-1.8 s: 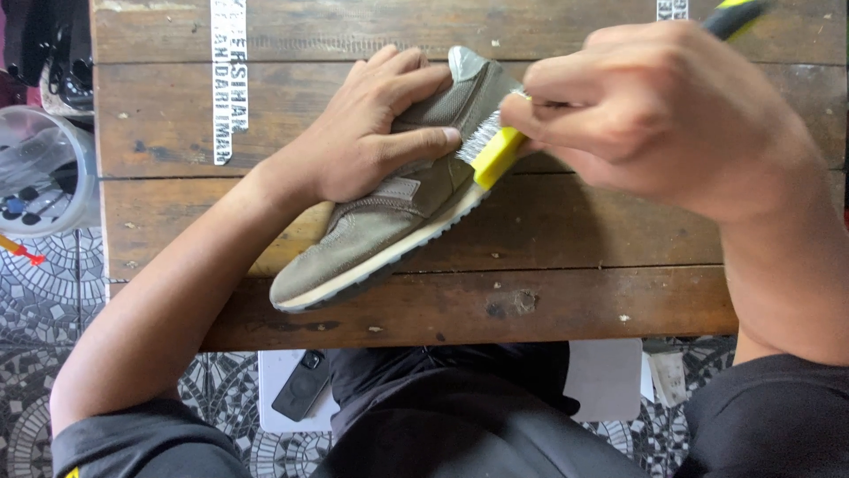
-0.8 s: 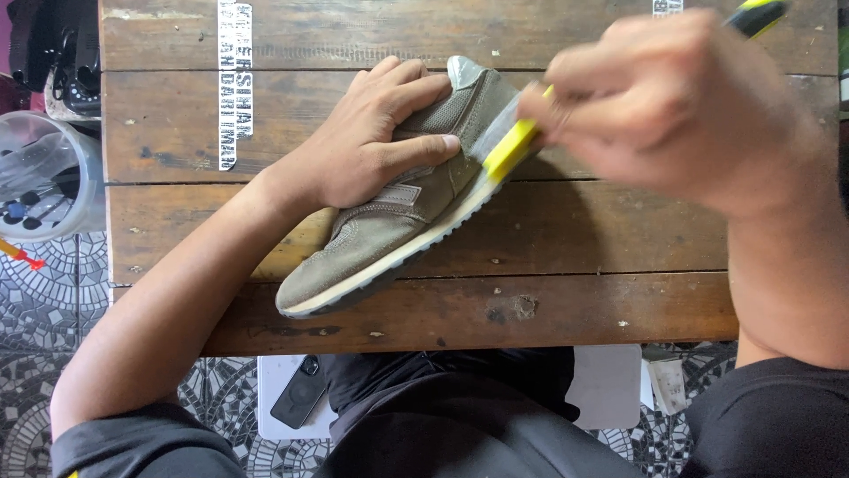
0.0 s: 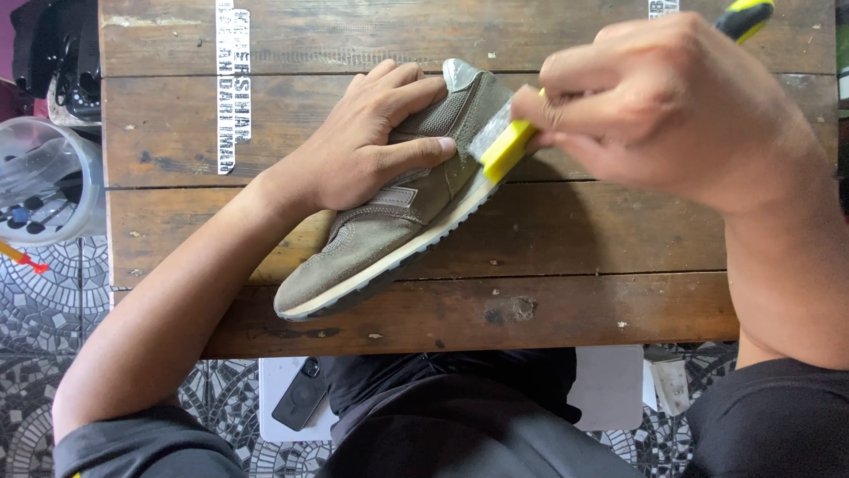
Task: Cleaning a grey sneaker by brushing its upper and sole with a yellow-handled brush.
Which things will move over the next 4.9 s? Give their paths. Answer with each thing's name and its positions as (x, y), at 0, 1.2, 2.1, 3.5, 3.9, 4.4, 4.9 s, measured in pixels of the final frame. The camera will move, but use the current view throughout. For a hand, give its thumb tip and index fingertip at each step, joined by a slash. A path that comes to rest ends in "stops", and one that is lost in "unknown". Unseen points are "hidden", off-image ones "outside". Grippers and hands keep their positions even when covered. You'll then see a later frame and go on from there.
grey sneaker: (403, 210) (404, 211) (406, 211) (410, 237) stops
yellow-handled brush: (617, 86) (607, 101) (622, 89) hidden (666, 132) (617, 137) (582, 201)
left hand: (456, 144)/(434, 126) (457, 146)/(437, 127) (455, 143)/(433, 126) (466, 210)/(448, 185) (468, 210)/(454, 183) (475, 207)/(452, 184) (470, 201)/(452, 179)
right hand: (520, 101)/(564, 128) (518, 117)/(543, 134) (524, 104)/(557, 117) (750, 46)/(749, 21) (623, 140)/(610, 102) (519, 169)/(530, 191) (490, 203)/(506, 232)

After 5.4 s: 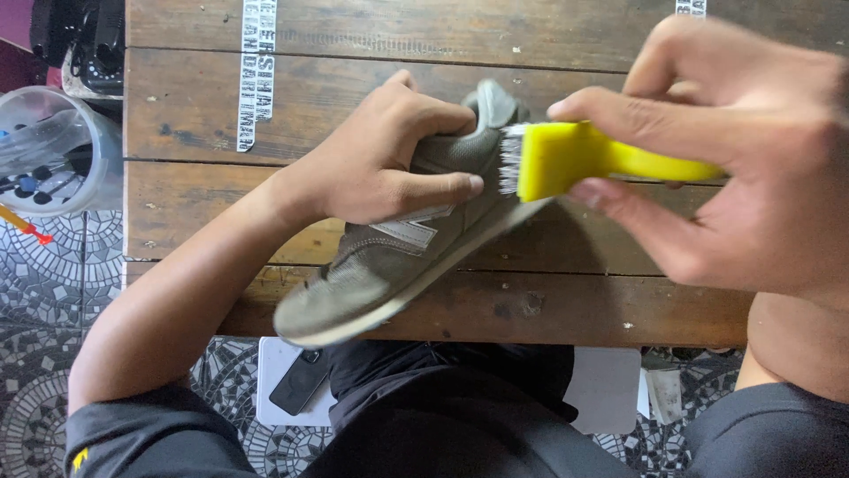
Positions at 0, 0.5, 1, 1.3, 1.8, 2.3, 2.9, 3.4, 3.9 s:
grey sneaker: (424, 228) (443, 221) (440, 223) (439, 222) (436, 226) (440, 224) (440, 233) (441, 222) (444, 233)
yellow-handled brush: (643, 162) (585, 208) (556, 228) (552, 239) (545, 249) (567, 216) (566, 228) (560, 228) (556, 255)
left hand: (482, 186)/(427, 161) (474, 156)/(413, 155) (478, 156)/(414, 156) (476, 157)/(412, 154) (476, 156)/(414, 156) (478, 157)/(415, 156) (479, 160)/(426, 163) stops
right hand: (567, 174)/(558, 108) (517, 205)/(534, 137) (514, 215)/(525, 165) (512, 217)/(522, 172) (504, 226)/(512, 175) (508, 213)/(523, 166) (514, 218)/(522, 176) (505, 230)/(515, 181) (513, 225)/(524, 176)

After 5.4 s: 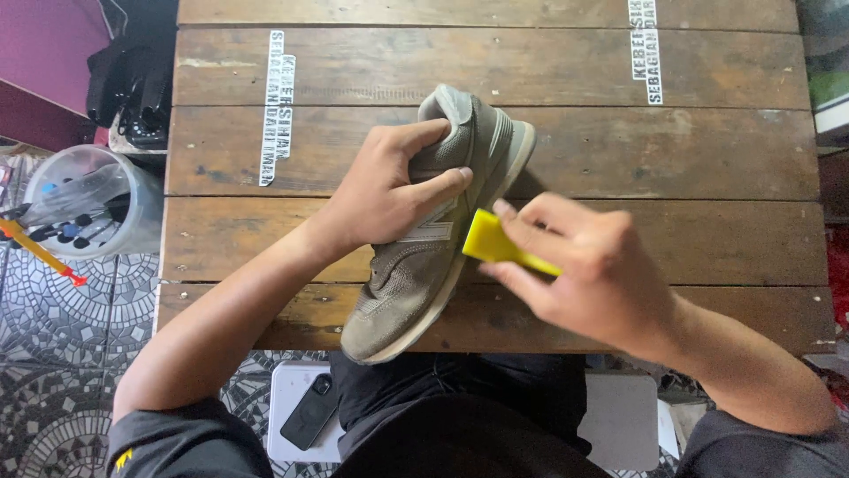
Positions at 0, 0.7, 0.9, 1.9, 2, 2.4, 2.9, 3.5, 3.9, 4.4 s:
grey sneaker: (435, 227) (476, 96) (421, 112) (452, 155) (443, 137) (442, 133) (444, 153) (434, 148) (440, 154) (459, 178)
yellow-handled brush: (537, 260) (717, 64) (715, 70) (697, 72) (693, 69) (693, 73) (688, 77) (658, 86) (668, 78) (655, 93)
left hand: (470, 166)/(418, 167) (501, 162)/(480, 170) (515, 138)/(477, 149) (495, 169)/(481, 78) (500, 142)/(459, 73) (459, 171)/(428, 98) (475, 180)/(421, 135) (473, 168)/(404, 115) (448, 191)/(413, 113) (480, 165)/(449, 128)
right hand: (492, 251)/(500, 199) (653, 46)/(719, 29) (660, 41)/(721, 45) (640, 51)/(694, 71) (636, 50)/(693, 75) (637, 56)/(693, 77) (624, 67)/(680, 64) (604, 69)/(631, 16) (611, 69)/(648, 42) (602, 83)/(624, 18)

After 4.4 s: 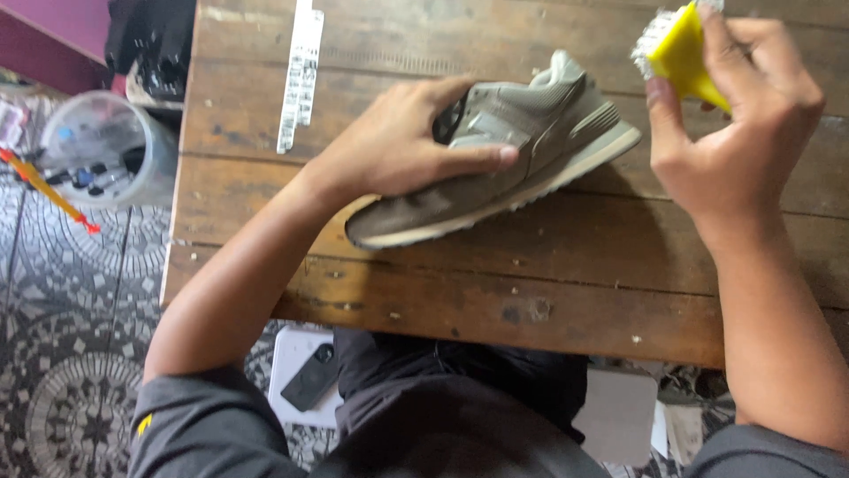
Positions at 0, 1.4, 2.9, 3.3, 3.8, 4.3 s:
yellow-handled brush: (716, 90) (633, 220) (628, 204) (625, 213) (642, 201) (643, 200)
left hand: (514, 155)/(482, 111) (498, 165)/(500, 108) (494, 163)/(494, 103) (497, 164)/(495, 113) (497, 161)/(490, 109) (504, 164)/(491, 113)
right hand: (656, 75)/(695, 2) (563, 202)/(565, 166) (551, 184)/(565, 163) (548, 191)/(558, 165) (548, 195)/(565, 166) (560, 169)/(569, 158)

